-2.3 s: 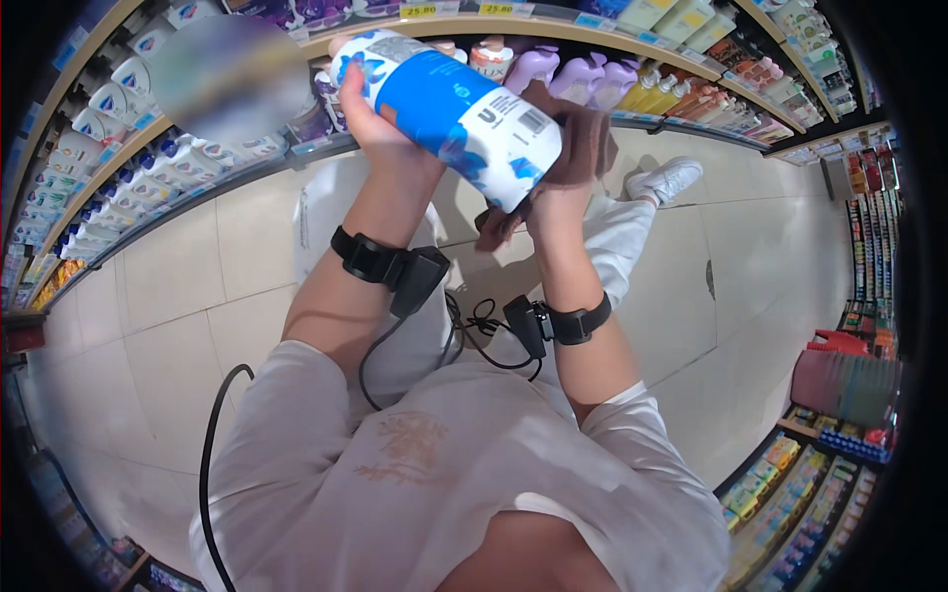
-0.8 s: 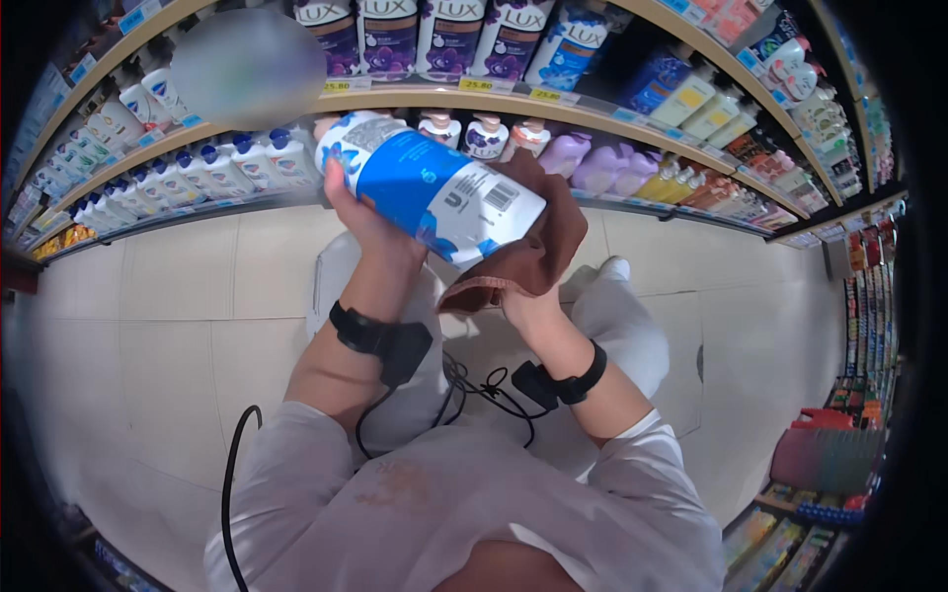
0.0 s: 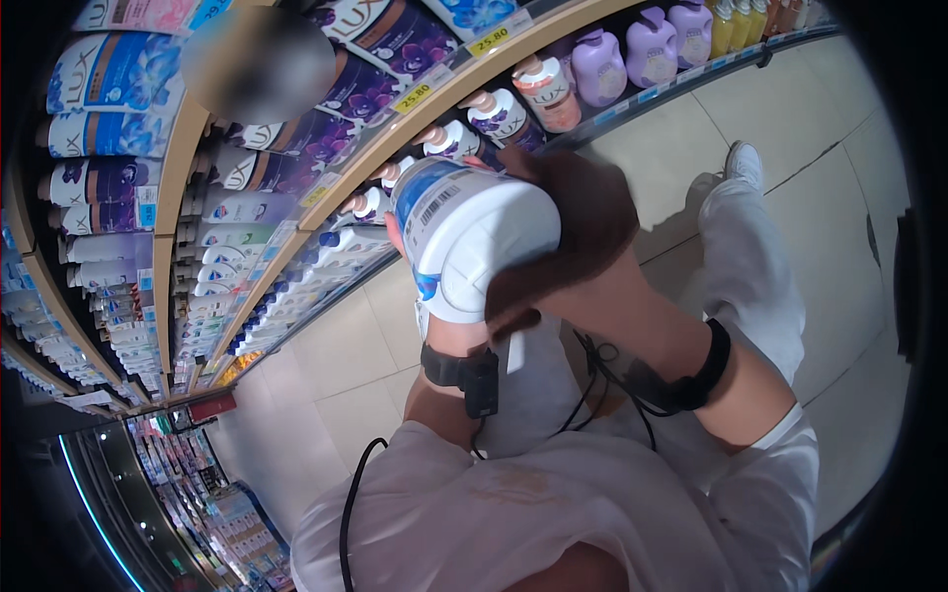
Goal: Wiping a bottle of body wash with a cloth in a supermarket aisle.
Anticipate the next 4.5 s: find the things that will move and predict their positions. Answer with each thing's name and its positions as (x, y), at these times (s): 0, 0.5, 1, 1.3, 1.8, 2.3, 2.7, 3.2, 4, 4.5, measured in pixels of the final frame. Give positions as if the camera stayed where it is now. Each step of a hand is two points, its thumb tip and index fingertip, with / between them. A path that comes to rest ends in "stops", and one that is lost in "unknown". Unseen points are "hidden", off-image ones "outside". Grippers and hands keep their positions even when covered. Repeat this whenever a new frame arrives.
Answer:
brown cloth: (570, 222) (557, 192) (547, 203) (561, 201) (567, 207) (553, 206) (545, 200) (547, 209) (564, 207) (567, 210)
left hand: (391, 230)/(457, 188) (370, 225)/(443, 177) (370, 227)/(428, 173) (365, 225)/(430, 168) (374, 219)/(437, 163) (380, 209)/(441, 166) (379, 209)/(435, 165) (383, 208)/(433, 165) (371, 214)/(417, 173) (384, 214)/(444, 160)
right hand: (491, 282)/(497, 210) (504, 269)/(491, 193) (496, 246)/(499, 217) (517, 228)/(503, 197) (532, 221)/(525, 175) (507, 256)/(503, 185) (510, 246)/(519, 184) (510, 259)/(512, 212) (529, 228)/(523, 181) (549, 199)/(526, 195)

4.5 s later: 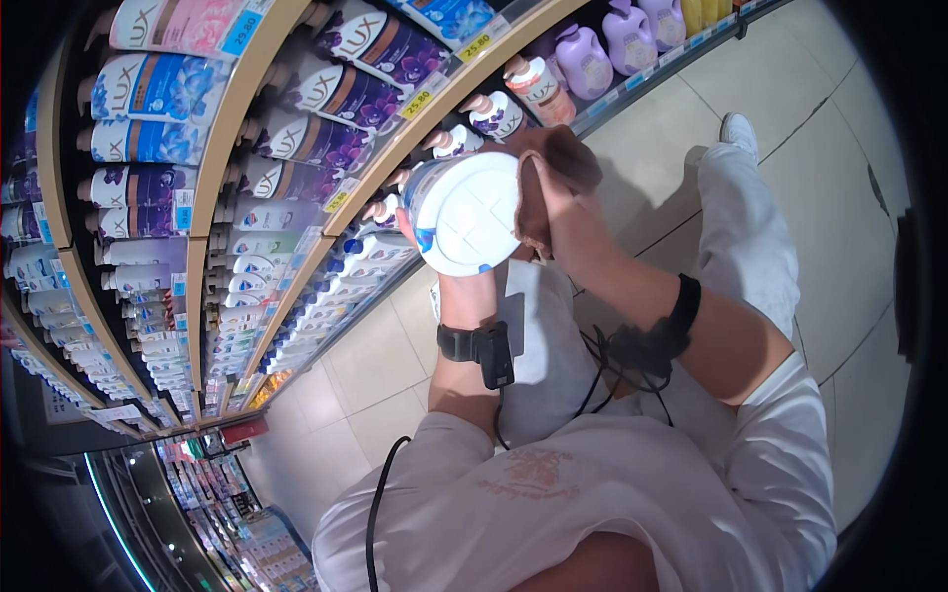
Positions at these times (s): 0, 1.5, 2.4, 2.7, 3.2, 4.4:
blue and white LUX body wash pump bottle: (459, 207) (457, 207) (448, 213) (422, 234) (371, 287) (354, 326)
brown cloth: (548, 170) (533, 164) (509, 176) (483, 245) (457, 342) (372, 306)
left hand: (397, 202)/(446, 153) (397, 197)/(443, 150) (388, 208)/(431, 166) (358, 247)/(392, 202) (323, 318)/(323, 270) (311, 361)/(316, 310)
right hand: (529, 161)/(512, 163) (520, 194)/(511, 158) (493, 201)/(482, 177) (435, 284)/(434, 243) (409, 264)/(394, 271) (390, 343)/(345, 304)

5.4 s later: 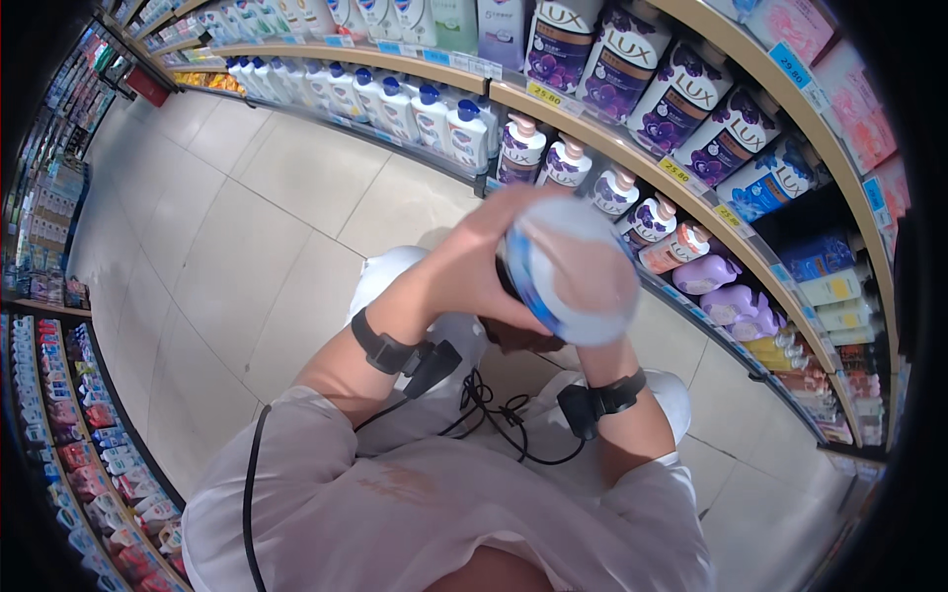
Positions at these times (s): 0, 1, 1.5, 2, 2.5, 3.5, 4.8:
blue and white LUX body wash pump bottle: (563, 274) (507, 303) (540, 305) (598, 336) (637, 216) (631, 227) (655, 289)
brown cloth: (518, 334) (597, 361) (636, 334) (580, 232) (589, 281) (683, 267) (743, 297)
left hand: (542, 330)/(551, 194) (539, 349)/(496, 264) (552, 372)/(532, 271) (556, 393)/(606, 277) (602, 286)/(596, 201) (630, 312)/(595, 195) (612, 367)/(626, 231)
right hand: (561, 266)/(529, 239) (526, 336)/(612, 311) (566, 349)/(640, 248) (637, 361)/(667, 220) (593, 239)/(645, 206) (646, 250)/(720, 228) (732, 302)/(729, 237)

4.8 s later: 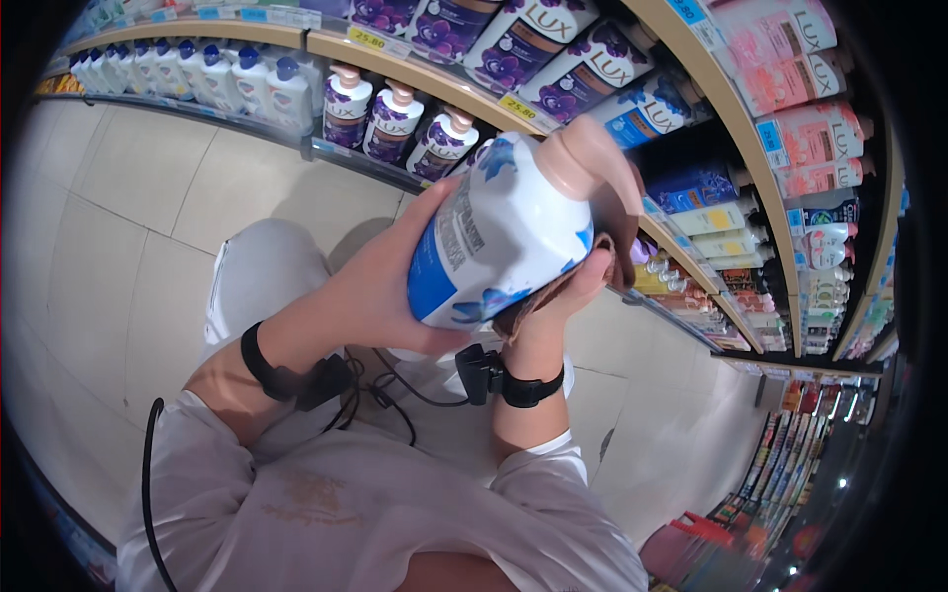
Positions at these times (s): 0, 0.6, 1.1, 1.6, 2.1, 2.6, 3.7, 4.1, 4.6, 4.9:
blue and white LUX body wash pump bottle: (496, 244) (448, 183) (453, 202) (452, 217) (346, 156) (387, 233) (402, 217) (418, 181) (484, 266) (460, 282)
brown cloth: (610, 244) (504, 212) (511, 248) (544, 215) (359, 257) (464, 227) (447, 219) (405, 253) (537, 293) (540, 277)
left hand: (458, 340)/(453, 180) (452, 285)/(416, 148) (464, 301)/(412, 149) (436, 308)/(414, 163) (344, 196)/(399, 173) (370, 293)/(399, 213) (388, 209)/(410, 180) (359, 162)/(450, 197) (483, 297)/(486, 225) (421, 302)/(478, 221)
right hand: (597, 253)/(588, 177) (456, 224)/(550, 170) (508, 316)/(539, 160) (518, 263)/(487, 177) (350, 390)/(330, 302) (460, 202)/(487, 138) (440, 229)/(440, 168) (401, 316)/(380, 263) (567, 265)/(603, 229) (582, 262)/(572, 166)

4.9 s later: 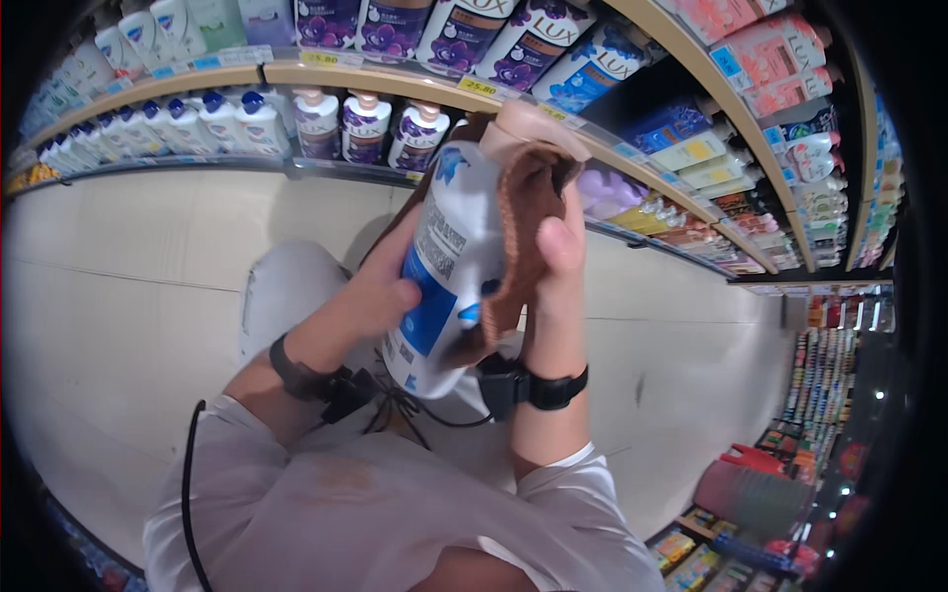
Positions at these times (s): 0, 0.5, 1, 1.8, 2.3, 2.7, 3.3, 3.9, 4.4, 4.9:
blue and white LUX body wash pump bottle: (452, 263) (446, 326) (384, 308) (466, 304) (473, 284) (445, 210) (458, 288) (435, 214) (458, 270) (445, 207)
brown cloth: (518, 244) (524, 252) (487, 322) (463, 224) (434, 207) (491, 238) (542, 245) (486, 216) (531, 248) (507, 222)
left hand: (417, 288)/(459, 205) (372, 355)/(458, 282) (440, 348)/(341, 261) (432, 348)/(471, 254) (444, 328)/(467, 249) (449, 263)/(408, 174) (419, 294)/(462, 254) (458, 261)/(410, 184) (434, 315)/(450, 221) (457, 259)/(414, 170)
right hand: (546, 225)/(531, 137) (484, 217)/(471, 160) (438, 319)/(495, 262) (582, 293)/(492, 193) (534, 206)/(484, 180) (496, 205)/(497, 186) (521, 198)/(472, 181) (491, 184)/(492, 157) (540, 203)/(483, 166) (499, 201)/(512, 164)

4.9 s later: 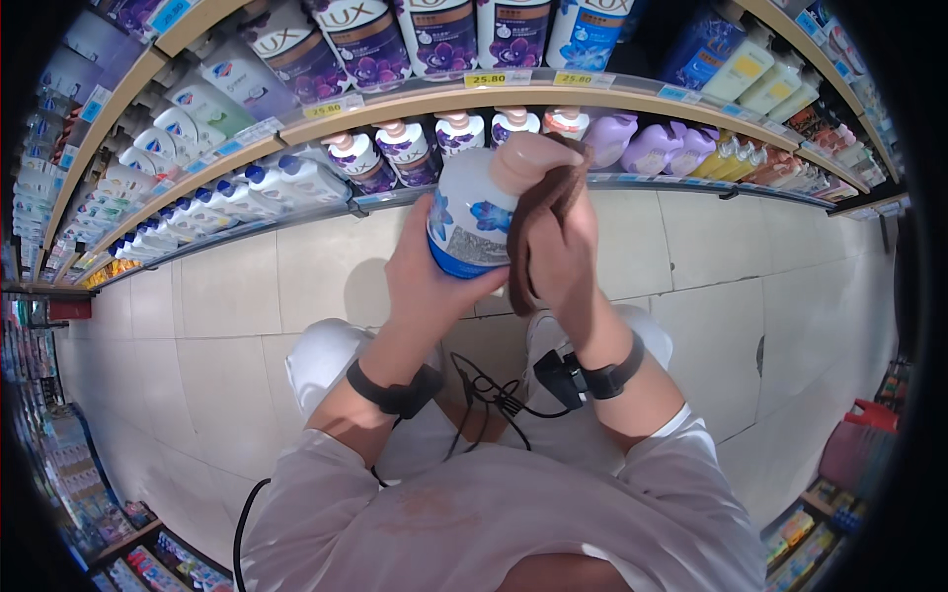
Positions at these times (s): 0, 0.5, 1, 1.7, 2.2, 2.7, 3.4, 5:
blue and white LUX body wash pump bottle: (477, 219) (493, 313) (471, 257) (360, 192) (411, 212) (462, 226) (447, 215) (491, 234)
brown cloth: (533, 222) (546, 198) (545, 244) (428, 314) (476, 330) (536, 224) (507, 226) (532, 279)
left hand: (504, 270)/(434, 191) (470, 374)/(495, 267) (487, 312)/(436, 215) (415, 274)/(324, 182) (446, 291)/(359, 195) (482, 308)/(404, 198) (486, 280)/(395, 199) (500, 314)/(434, 207)
right hand: (517, 202)/(519, 157) (526, 204)/(460, 213) (507, 193)/(490, 148) (472, 184)/(409, 195) (465, 206)/(433, 213) (481, 242)/(513, 144) (456, 231)/(493, 156) (520, 268)/(530, 207)

